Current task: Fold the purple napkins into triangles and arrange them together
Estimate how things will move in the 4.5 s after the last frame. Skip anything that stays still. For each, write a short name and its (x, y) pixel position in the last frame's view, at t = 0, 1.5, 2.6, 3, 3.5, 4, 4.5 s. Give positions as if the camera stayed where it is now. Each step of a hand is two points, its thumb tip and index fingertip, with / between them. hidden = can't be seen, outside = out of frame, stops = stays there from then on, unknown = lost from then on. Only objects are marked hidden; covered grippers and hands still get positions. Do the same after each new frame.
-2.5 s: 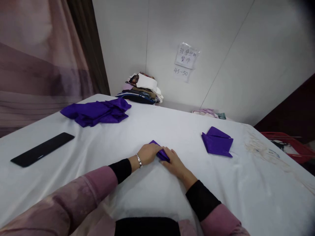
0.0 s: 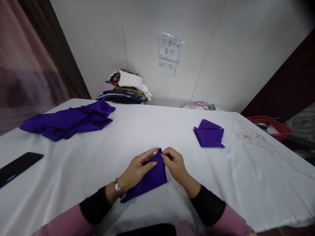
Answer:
left hand: (156, 163)/(158, 149) (158, 165)/(162, 162) (158, 158)/(156, 160) (158, 155)/(158, 154) (158, 158)/(160, 155) stops
right hand: (162, 156)/(162, 159) (161, 157)/(162, 160) (162, 160)/(160, 160) (163, 156)/(163, 151) (163, 156)/(161, 156) (162, 156)/(162, 154) (161, 157)/(162, 157)

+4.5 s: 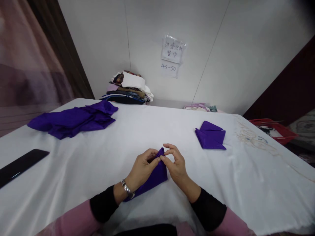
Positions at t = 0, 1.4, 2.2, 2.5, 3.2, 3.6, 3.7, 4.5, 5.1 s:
purple napkin folded into a triangle: (155, 176) (150, 178) (150, 180) (150, 179) (152, 179) (152, 178) (152, 178) (159, 167) (150, 165)
left hand: (160, 158)/(160, 156) (159, 152)/(158, 159) (160, 156)/(160, 158) (160, 156)/(163, 158) (162, 157)/(164, 159) (161, 153)/(162, 158) (161, 152)/(162, 158) (147, 172)/(149, 162) (137, 158)/(138, 154)
right hand: (163, 156)/(164, 156) (164, 160)/(163, 162) (163, 162)/(162, 164) (164, 160)/(163, 163) (165, 158)/(164, 161) (162, 158)/(163, 155) (161, 158)/(162, 154) (172, 147)/(172, 149) (168, 151)/(170, 148)

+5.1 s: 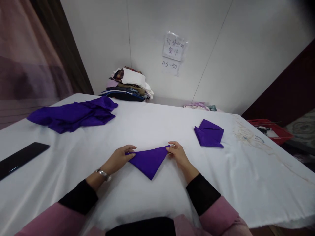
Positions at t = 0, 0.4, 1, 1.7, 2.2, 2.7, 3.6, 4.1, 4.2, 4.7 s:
purple napkin folded into a triangle: (149, 161) (151, 159) (148, 156) (147, 156) (146, 155) (145, 155) (145, 156) (154, 159) (154, 159) (151, 159)
left hand: (136, 154)/(137, 150) (139, 150)/(143, 145) (166, 170)/(167, 154) (170, 173)/(170, 154) (172, 171)/(170, 154) (173, 170)/(171, 154) (173, 170)/(171, 156) (158, 160)/(154, 147) (153, 158)/(148, 146) (135, 150)/(131, 143)
right hand: (167, 148)/(169, 145) (169, 149)/(168, 150) (171, 149)/(169, 150) (170, 148)/(171, 150) (170, 148)/(172, 150) (171, 150)/(171, 149) (162, 140)/(162, 134) (163, 141)/(164, 135) stops

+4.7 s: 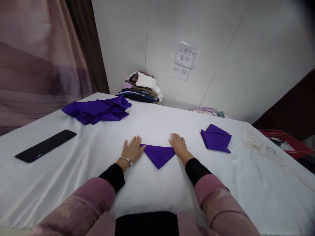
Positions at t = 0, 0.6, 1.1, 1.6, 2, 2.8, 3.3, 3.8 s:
purple napkin folded into a triangle: (158, 155) (156, 152) (154, 150) (153, 150) (154, 149) (154, 150) (159, 154) (159, 156)
left hand: (145, 145)/(142, 138) (167, 154)/(166, 143) (174, 154)/(170, 141) (175, 157)/(170, 144) (175, 156)/(170, 143) (173, 154)/(171, 144) (169, 148)/(168, 147) (169, 151)/(169, 150)
right hand: (171, 140)/(171, 134) (170, 138)/(171, 132) (169, 138)/(172, 132) (169, 137)/(173, 130) (172, 133)/(174, 130) (168, 136)/(171, 130) (168, 136)/(171, 131) (170, 143)/(167, 144)

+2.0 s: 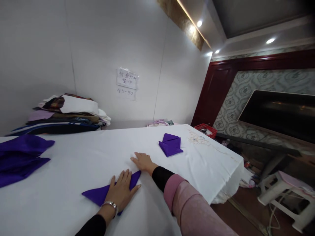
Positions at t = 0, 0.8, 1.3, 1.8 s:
purple napkin folded into a triangle: (109, 193) (110, 193) (119, 195) (119, 198)
left hand: (139, 184)/(131, 172) (137, 183)/(132, 173) (131, 179)/(130, 177) (132, 182)/(132, 181)
right hand: (130, 160)/(133, 154) (126, 165)/(129, 156) (127, 165)/(130, 157) (130, 172)/(127, 175)

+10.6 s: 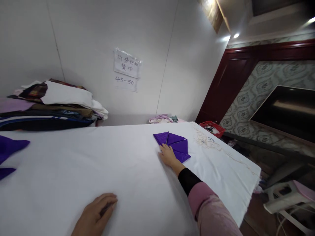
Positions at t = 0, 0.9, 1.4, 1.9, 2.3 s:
pile of loose purple napkins: (7, 152) hidden hidden outside hidden
right hand: (160, 153)/(159, 147) (135, 204)/(133, 185) (123, 221)/(120, 209) (124, 219)/(121, 209) (127, 217)/(123, 205)

